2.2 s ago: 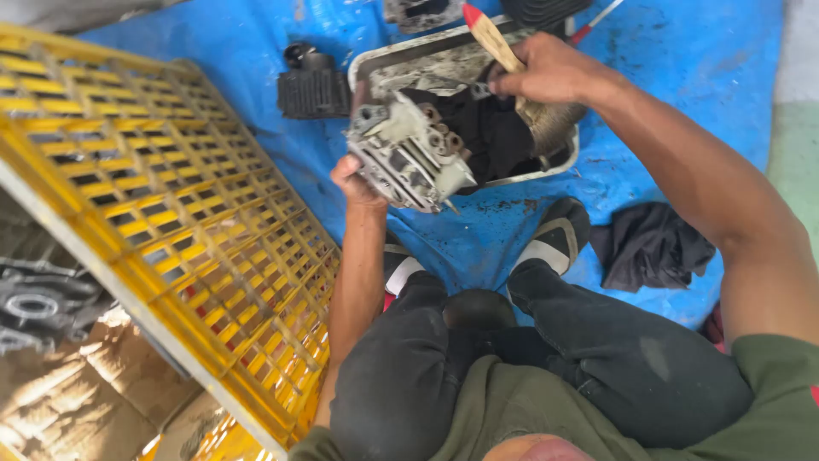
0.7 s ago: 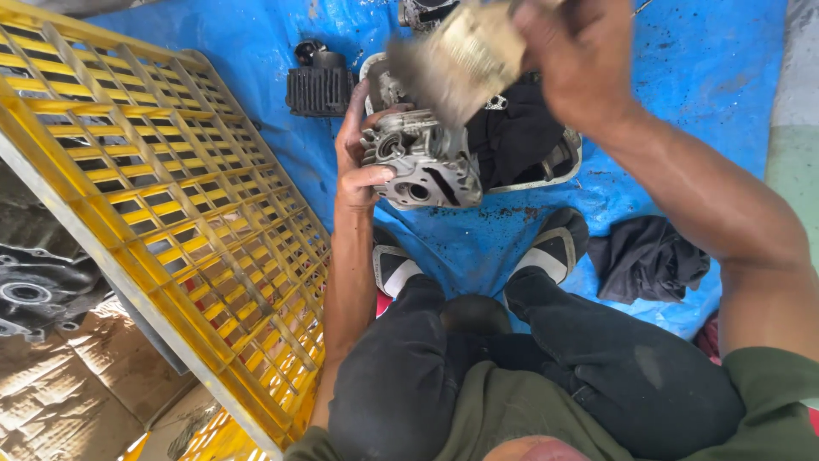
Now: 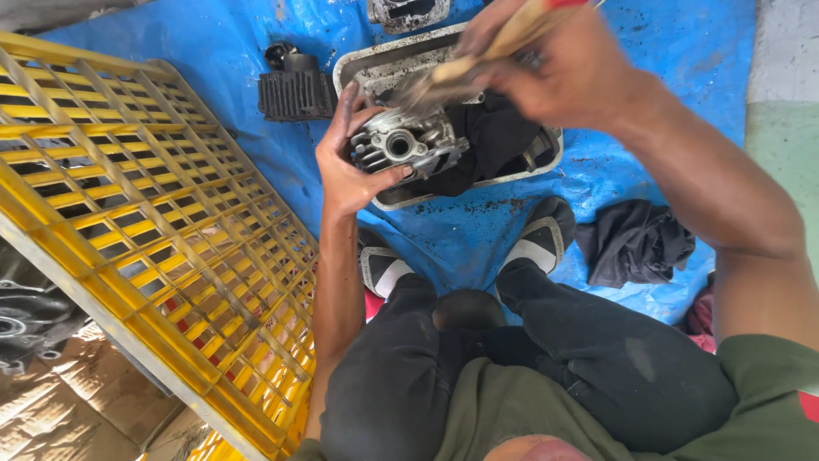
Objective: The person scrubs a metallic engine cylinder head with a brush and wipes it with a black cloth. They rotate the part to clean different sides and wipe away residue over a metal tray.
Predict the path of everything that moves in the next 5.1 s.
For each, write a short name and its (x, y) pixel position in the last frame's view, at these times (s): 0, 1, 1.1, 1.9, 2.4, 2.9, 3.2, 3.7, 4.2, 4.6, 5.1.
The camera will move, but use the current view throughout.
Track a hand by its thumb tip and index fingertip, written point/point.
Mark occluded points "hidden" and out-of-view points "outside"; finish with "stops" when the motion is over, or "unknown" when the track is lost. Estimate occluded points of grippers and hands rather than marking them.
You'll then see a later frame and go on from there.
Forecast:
silver engine cylinder head: (403, 141) (414, 144) (413, 142) (422, 144) (416, 146) (419, 139) (419, 138) (421, 138) (424, 138) (432, 136) (429, 132)
wooden brush with red tip: (467, 67) (471, 79) (462, 91) (444, 110) (448, 140) (457, 163) (463, 155) (476, 134) (474, 125) (486, 82) (487, 91)
left hand: (409, 170)/(353, 84) (419, 174)/(371, 96) (419, 174)/(370, 96) (432, 166)/(390, 105) (436, 161)/(391, 102) (433, 163)/(386, 99) (436, 161)/(388, 96) (439, 164)/(389, 96) (440, 161)/(393, 97) (440, 161)/(396, 96) (438, 157)/(386, 90)
right hand: (480, 63)/(491, 58) (493, 90)/(479, 71) (481, 95)/(479, 76) (461, 128)/(450, 104) (467, 141)/(457, 121) (486, 150)/(458, 131) (476, 165)/(456, 147) (489, 120)/(475, 107) (489, 141)/(474, 114) (501, 118)/(500, 83) (484, 116)/(483, 81)

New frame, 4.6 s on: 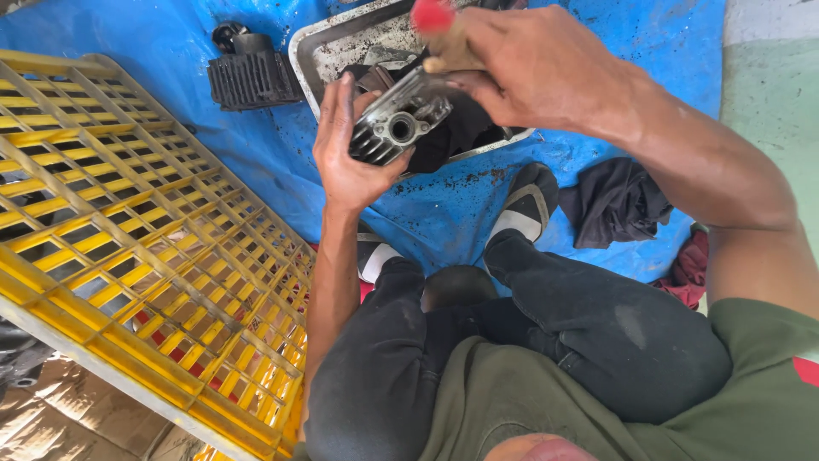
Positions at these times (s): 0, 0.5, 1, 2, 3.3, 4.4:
silver engine cylinder head: (395, 118) (392, 114) (383, 113) (372, 107) (385, 108) (374, 107)
wooden brush with red tip: (445, 54) (448, 64) (445, 80) (441, 76) (449, 31) (452, 66)
left hand: (407, 144)/(350, 77) (405, 140)/(339, 72) (402, 140)/(323, 68) (397, 133)/(301, 68) (399, 138)/(326, 71) (394, 137)/(308, 68)
right hand: (466, 92)/(461, 53) (447, 92)/(442, 53) (461, 102)/(439, 71) (430, 107)/(423, 72) (439, 78)/(433, 31) (452, 99)/(430, 65)

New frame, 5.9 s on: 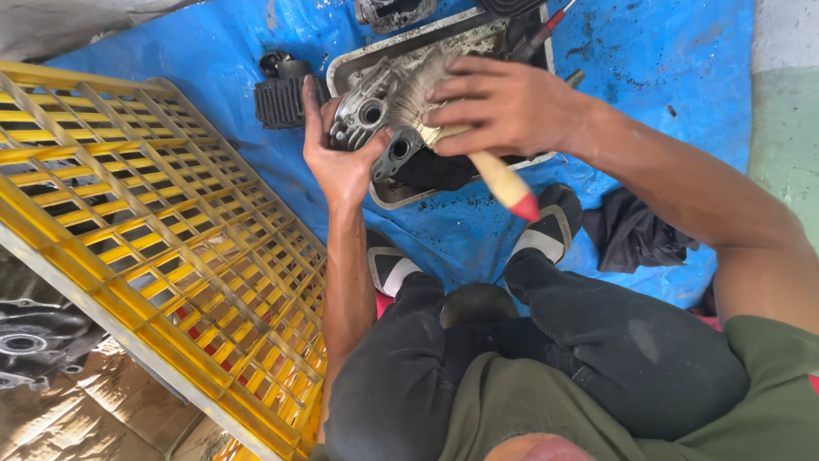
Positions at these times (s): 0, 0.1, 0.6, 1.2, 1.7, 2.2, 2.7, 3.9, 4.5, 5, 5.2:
silver engine cylinder head: (376, 120) (382, 121) (379, 115) (386, 113) (382, 114) (387, 119) (409, 127) (434, 149) stops
wooden brush with red tip: (454, 128) (465, 95) (452, 97) (469, 77) (460, 100) (478, 86) (465, 73) (505, 55) (499, 53) (492, 76) (489, 79)
left hand: (389, 132)/(307, 76) (384, 127)/(304, 77) (376, 115)/(300, 71) (380, 118)/(304, 71) (382, 123)/(313, 66) (389, 140)/(321, 74) (413, 156)/(368, 86) (435, 176)/(426, 134) (439, 177)/(424, 140) (440, 167)/(419, 121) (442, 165)/(419, 116)
right hand: (483, 136)/(448, 137) (481, 119)/(449, 120) (460, 132)/(434, 124) (472, 87)/(444, 79) (468, 128)/(440, 124) (481, 110)/(456, 81) (480, 90)/(459, 74) (498, 80)/(492, 51) (498, 80)/(483, 59) (500, 94)/(479, 83) (493, 102)/(476, 80)

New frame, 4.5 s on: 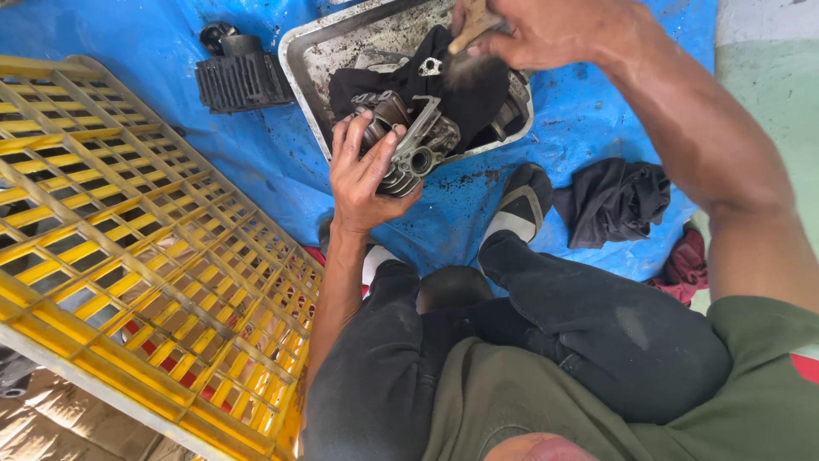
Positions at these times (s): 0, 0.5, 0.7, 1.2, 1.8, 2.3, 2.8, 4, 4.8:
silver engine cylinder head: (409, 141) (411, 136) (413, 136) (401, 120) (390, 118) (387, 117) stops
wooden brush with red tip: (473, 32) (469, 60) (466, 62) (450, 68) (441, 73) (437, 57) (435, 79) (457, 17) (459, 11)
left hand: (415, 169)/(397, 132) (415, 159)/(391, 112) (417, 157)/(391, 106) (409, 145)/(356, 83) (401, 143)/(334, 80) (398, 145)/(330, 82) (397, 146)/(319, 83) (390, 148)/(307, 87) (392, 151)/(309, 88)
right hand: (473, 62)/(456, 39) (478, 79)/(455, 67) (470, 88)/(451, 63) (467, 80)/(451, 58) (452, 95)/(426, 74) (460, 71)/(431, 45) (433, 114)/(421, 71) (459, 47)/(435, 14) unknown

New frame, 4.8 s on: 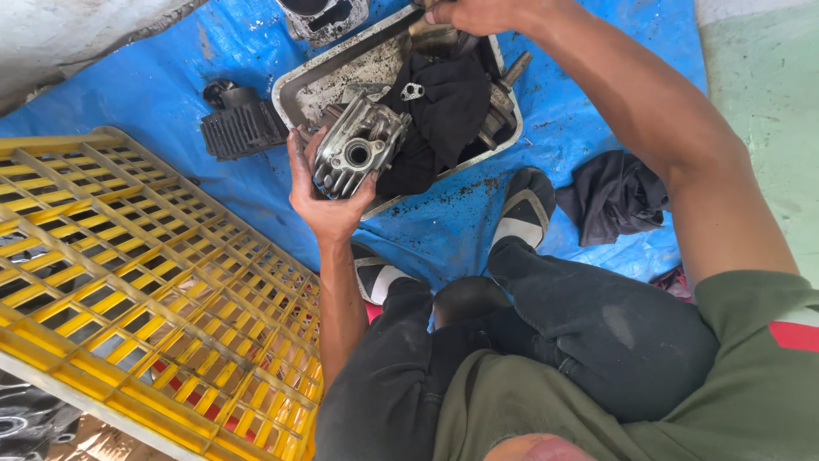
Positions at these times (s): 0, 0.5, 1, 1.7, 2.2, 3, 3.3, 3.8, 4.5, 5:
black wiping cloth: (448, 109) (433, 124) (445, 110) (437, 115) (405, 98) (399, 99) (405, 93) (399, 90) (395, 88) (404, 129)
left hand: (374, 175)/(289, 128) (376, 173)/(293, 128) (376, 175)/(298, 132) (388, 176)/(326, 132) (387, 175)/(326, 128) (380, 169)/(302, 122) (382, 160)/(313, 109) (383, 161)/(315, 108) (377, 164)/(308, 110) (382, 164)/(300, 112)

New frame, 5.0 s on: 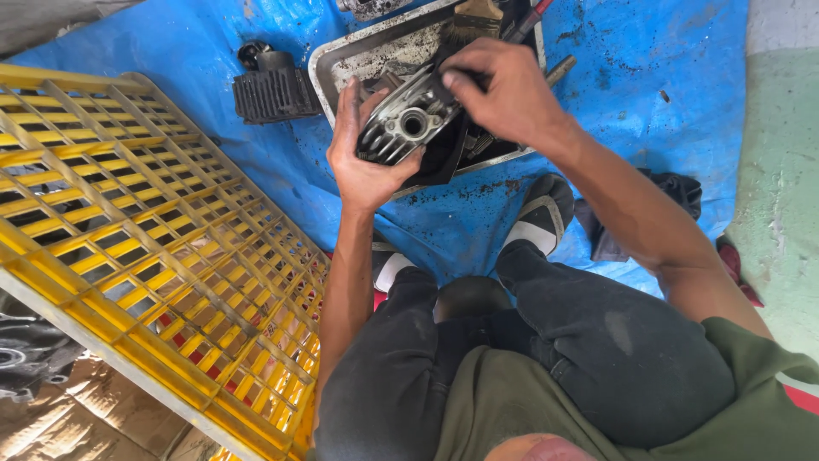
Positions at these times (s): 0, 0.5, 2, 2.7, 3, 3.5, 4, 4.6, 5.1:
silver engine cylinder head: (408, 117) (404, 127) (396, 112) (399, 110) (398, 112) (390, 120) (400, 134) (382, 135) (386, 137)
black wiping cloth: (454, 109) (450, 141) (458, 113) (469, 108) (475, 78) (453, 99) (446, 103) (434, 157) (431, 161)
left hand: (418, 146)/(347, 79) (414, 156)/(350, 81) (395, 141)/(346, 34) (398, 139)/(345, 32) (395, 144)/(343, 40) (387, 151)/(333, 57) (403, 163)/(361, 73) (400, 163)/(317, 63) (401, 166)/(328, 65)
right hand: (450, 80)/(446, 69) (423, 113)/(408, 92) (427, 88)/(421, 72) (428, 84)/(425, 67) (474, 54)/(446, 32) (459, 89)/(443, 78) (432, 73)/(422, 58) (406, 129)/(378, 111) (409, 127)/(388, 112)

